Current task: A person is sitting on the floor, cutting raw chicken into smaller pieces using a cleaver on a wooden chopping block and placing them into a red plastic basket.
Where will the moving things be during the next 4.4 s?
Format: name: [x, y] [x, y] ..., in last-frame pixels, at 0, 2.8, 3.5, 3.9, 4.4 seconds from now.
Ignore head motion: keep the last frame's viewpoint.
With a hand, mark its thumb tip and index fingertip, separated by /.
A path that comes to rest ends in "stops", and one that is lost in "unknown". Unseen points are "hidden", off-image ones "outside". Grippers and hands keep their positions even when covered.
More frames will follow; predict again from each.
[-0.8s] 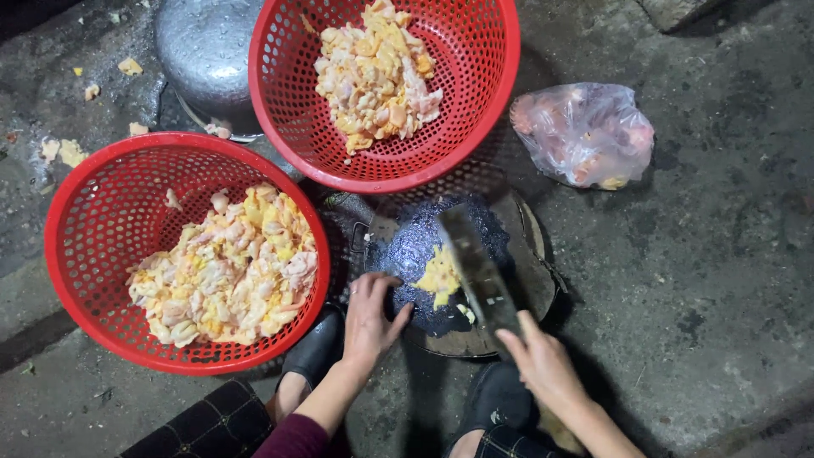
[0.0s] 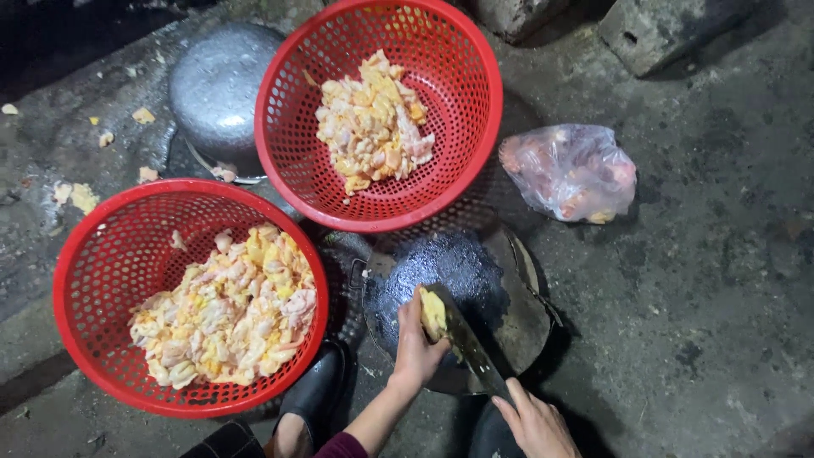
steel cleaver with wooden handle: [471, 346] [499, 354] [496, 338] [487, 334] [478, 366]
pale pink chicken piece: hidden [304, 295] [448, 310] [451, 331] [452, 337]
left hand: [445, 342]/[418, 286] [311, 308]/[300, 291] [448, 323]/[447, 306] [450, 347]/[436, 331] [447, 341]/[444, 341]
right hand: [501, 405]/[507, 393] [506, 406]/[510, 397] [511, 404]/[516, 402] [514, 399]/[524, 390] [518, 431]/[523, 419]

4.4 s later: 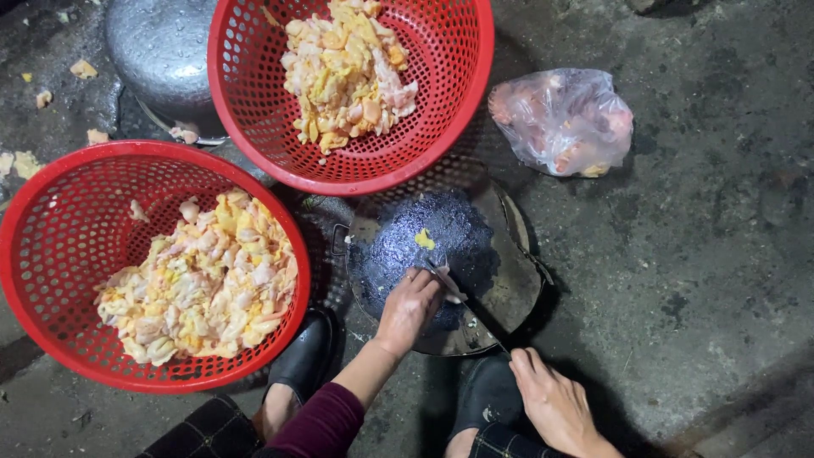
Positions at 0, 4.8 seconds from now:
steel cleaver with wooden handle: [473, 313] [502, 284]
left hand: [440, 290]/[438, 290] [227, 271]/[223, 274]
right hand: [514, 374]/[519, 362] [515, 338]/[520, 326]

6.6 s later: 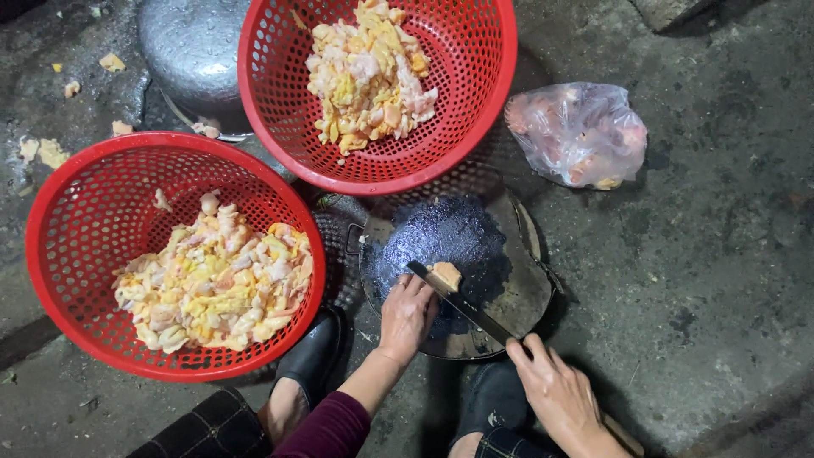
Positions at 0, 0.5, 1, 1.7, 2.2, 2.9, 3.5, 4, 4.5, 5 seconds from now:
steel cleaver with wooden handle: [466, 308] [471, 306] [473, 311] [468, 302] [442, 281] [473, 300] [497, 300] [465, 265] [534, 286] [464, 312]
peach-yellow chicken skin piece: [441, 277] [446, 279] [443, 278] [447, 277] [442, 273] [442, 272] [451, 274] [427, 280] [421, 258] [427, 272]
left hand: [428, 300]/[433, 292] [431, 297]/[434, 290] [432, 297]/[435, 286] [430, 299]/[437, 280] [428, 302]/[435, 288] [432, 297]/[448, 276] [434, 299]/[441, 283] [423, 293]/[426, 279] [403, 268]/[407, 236] [418, 297]/[420, 286]
right hand: [525, 366]/[513, 343] [534, 360]/[525, 341] [526, 368]/[526, 350] [533, 352]/[522, 337] [510, 320]/[501, 311] [548, 341]/[531, 327] [560, 338]/[556, 330] [515, 313]/[519, 293] [558, 353]/[571, 338] [510, 367]/[511, 347]

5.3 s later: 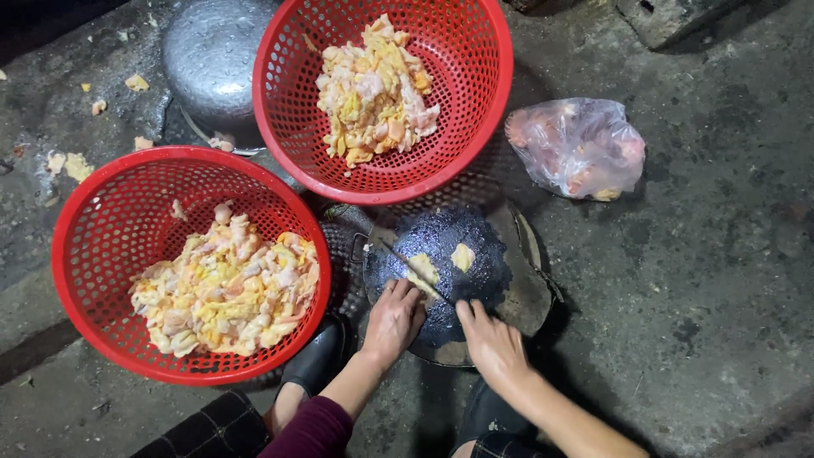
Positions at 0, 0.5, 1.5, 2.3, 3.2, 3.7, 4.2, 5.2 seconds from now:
steel cleaver with wooden handle: [426, 281] [458, 329] [518, 285] [505, 296] hidden hidden [517, 289] [502, 302]
peach-yellow chicken skin piece: [421, 276] [426, 281] [462, 261] [431, 274] hidden hidden hidden hidden
left hand: [418, 306]/[419, 299] [419, 314]/[421, 308] [471, 260]/[456, 261] [436, 274]/[432, 262] [275, 245]/[262, 225] [293, 267]/[276, 242] [248, 284]/[246, 268] [413, 288]/[415, 268]
right hand: [473, 324]/[471, 310] [503, 383]/[506, 370] [537, 352]/[547, 349] [525, 354]/[532, 346] unknown

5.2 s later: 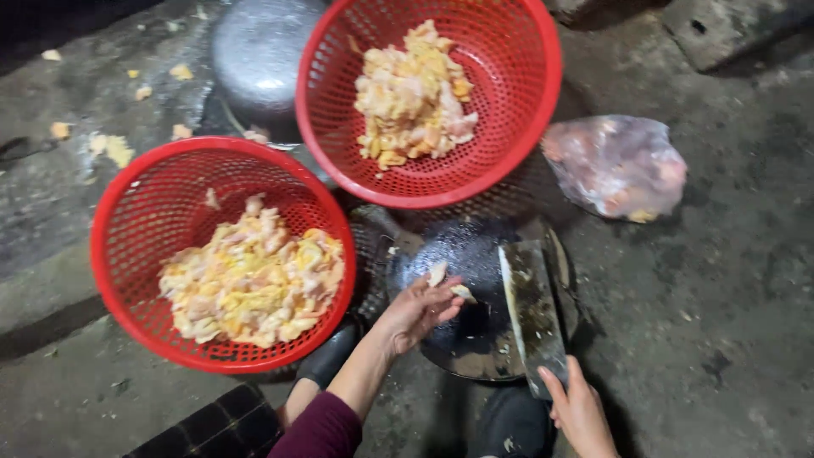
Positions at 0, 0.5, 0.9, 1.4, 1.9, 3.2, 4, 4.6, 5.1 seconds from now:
steel cleaver with wooden handle: [534, 318] [542, 322] [542, 319] [503, 331] [513, 304] [533, 301] [527, 307] [475, 314] [506, 331]
small white chicken strip: [438, 274] [437, 269] [472, 298] [463, 288] [509, 274] stops
small pale chicken strip: [463, 293] [527, 277] stops
yellow-orange fatty chicken piece: hidden hidden hidden hidden hidden [300, 244] [469, 303] [479, 293] [480, 294]
left hand: [445, 295]/[448, 274] [441, 283]/[433, 278] [461, 317]/[453, 305] [469, 303]/[472, 297] [419, 301]/[423, 284] [301, 254]/[302, 245] [456, 300]/[463, 295] [458, 310]/[454, 315] [458, 303]/[457, 308]
right hand: [546, 379]/[554, 376] [554, 383]/[564, 383] [561, 383]/[575, 381] [542, 399]/[550, 390] [544, 370]/[554, 358] [558, 365]/[573, 352] [555, 377]/[561, 351] [538, 378]/[514, 338] [588, 398]/[551, 351]

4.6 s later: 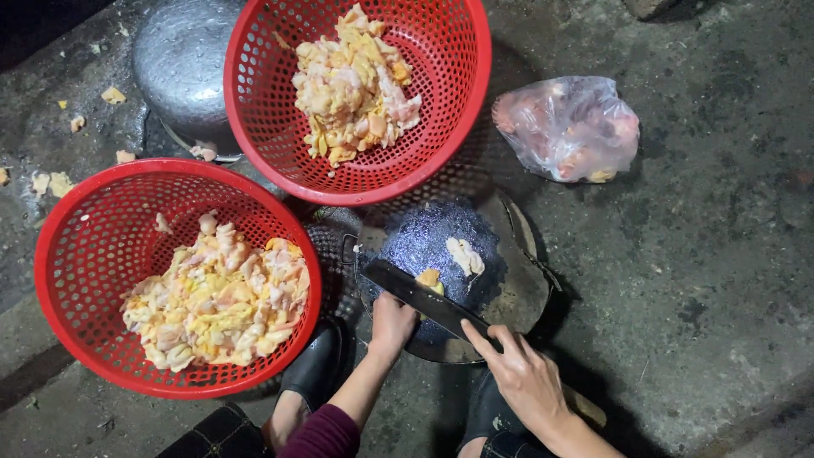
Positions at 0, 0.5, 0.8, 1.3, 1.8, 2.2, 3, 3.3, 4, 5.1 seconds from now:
steel cleaver with wooden handle: [430, 303] [464, 315] [425, 289] [463, 308] [471, 302] [471, 312] [479, 273] [513, 271] [470, 301] [437, 274]
yellow-orange fatty chicken piece: [430, 281] [430, 282] [427, 282] [429, 295] [428, 292] [426, 293] [450, 300] stops
left hand: [418, 300]/[416, 306] [416, 293]/[417, 298] [418, 299]/[415, 305] [419, 288]/[419, 290] [413, 293]/[418, 288] [414, 293]/[420, 290] [444, 314]/[443, 293] [436, 274]/[437, 258] [370, 289]/[372, 274] [444, 311]/[443, 305]
right hand: [499, 357]/[470, 321] [550, 367]/[508, 327] [502, 334]/[466, 299] [545, 357]/[511, 319] [534, 357]/[517, 324] [538, 367]/[522, 333] [527, 333]/[523, 314] [539, 338]/[539, 328] [522, 366]/[516, 341] [481, 321]/[489, 313]

